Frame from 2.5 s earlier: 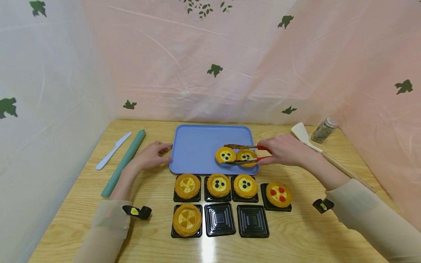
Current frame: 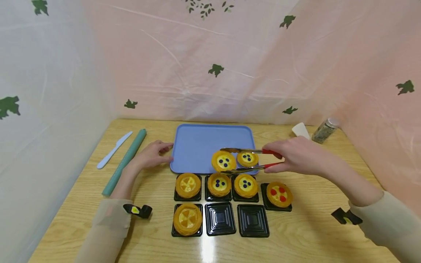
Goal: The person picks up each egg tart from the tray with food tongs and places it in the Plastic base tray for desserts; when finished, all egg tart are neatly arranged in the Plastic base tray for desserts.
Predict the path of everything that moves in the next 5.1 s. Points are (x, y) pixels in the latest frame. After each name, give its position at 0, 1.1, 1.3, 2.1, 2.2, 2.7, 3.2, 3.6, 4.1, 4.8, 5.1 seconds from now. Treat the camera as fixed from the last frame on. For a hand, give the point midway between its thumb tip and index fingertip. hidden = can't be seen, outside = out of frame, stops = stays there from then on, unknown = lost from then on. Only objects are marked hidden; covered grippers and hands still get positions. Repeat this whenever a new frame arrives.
metal food tongs with red handles: (258, 160) (257, 204) (257, 205) (256, 205) (256, 205) (257, 205) (257, 205) (257, 205) (256, 205) (264, 187) (283, 161)
egg tart with three blueberries: (224, 162) (221, 215) (220, 216) (220, 217) (220, 217) (221, 216) (221, 216) stops
right hand: (265, 165) (263, 205) (262, 207) (261, 208) (261, 208) (261, 208) (261, 207) (260, 207) (260, 207) (268, 191) (286, 170)

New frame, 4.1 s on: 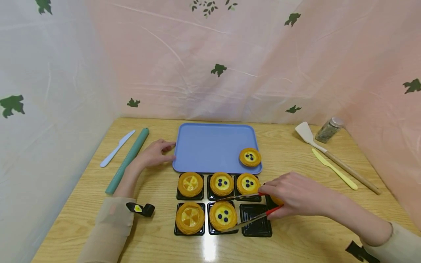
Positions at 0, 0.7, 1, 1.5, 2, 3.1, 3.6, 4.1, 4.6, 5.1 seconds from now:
metal food tongs with red handles: (259, 205) (268, 187) (286, 161) (289, 150) (285, 157) (282, 163) stops
right hand: (263, 207) (272, 191) (290, 171) (291, 157) (287, 163) (285, 168) stops

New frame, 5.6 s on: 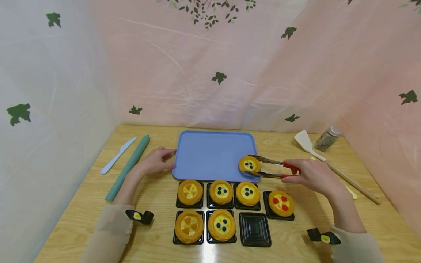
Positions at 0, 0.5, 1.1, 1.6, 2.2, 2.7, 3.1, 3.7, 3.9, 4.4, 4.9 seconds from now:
metal food tongs with red handles: (280, 169) (280, 169) (283, 167) (298, 179) (305, 206) (297, 209) (292, 208) stops
egg tart with three blueberries: (249, 165) (250, 165) (251, 162) (258, 178) (261, 212) (257, 219) stops
right hand: (284, 175) (284, 175) (286, 172) (302, 183) (308, 208) (299, 211) (294, 210) stops

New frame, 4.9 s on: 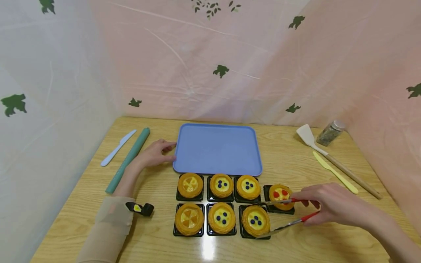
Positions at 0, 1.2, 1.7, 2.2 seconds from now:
metal food tongs with red handles: (294, 210) (289, 155) (288, 152) hidden
right hand: (297, 212) (290, 160) (290, 160) unknown

